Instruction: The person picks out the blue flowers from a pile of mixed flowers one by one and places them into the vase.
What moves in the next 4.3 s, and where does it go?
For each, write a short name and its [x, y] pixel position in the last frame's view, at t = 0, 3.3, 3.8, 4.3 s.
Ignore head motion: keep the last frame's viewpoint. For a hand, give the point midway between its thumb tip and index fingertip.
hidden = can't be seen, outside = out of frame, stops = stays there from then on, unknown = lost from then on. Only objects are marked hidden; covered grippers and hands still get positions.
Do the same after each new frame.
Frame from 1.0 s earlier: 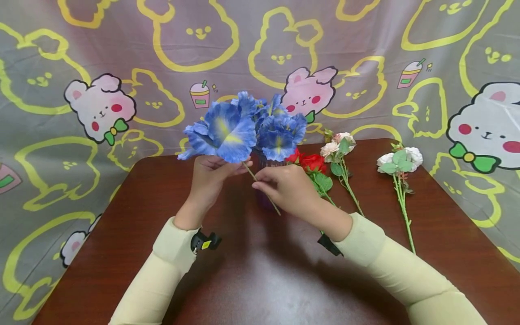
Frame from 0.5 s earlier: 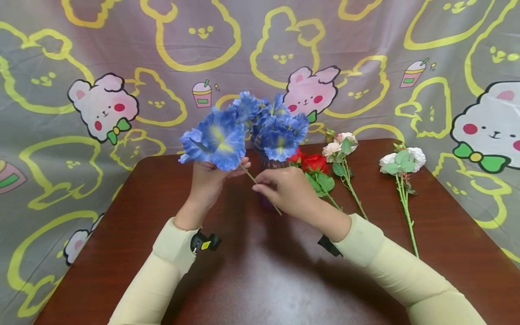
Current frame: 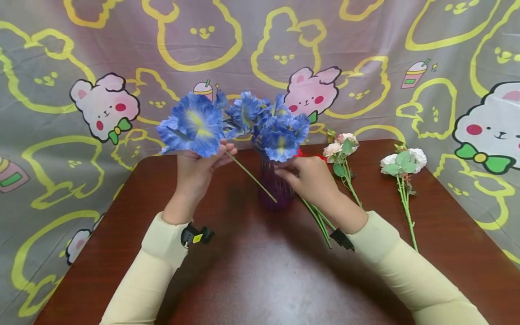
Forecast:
blue artificial iris flower: [197, 128] hidden [242, 133] hidden

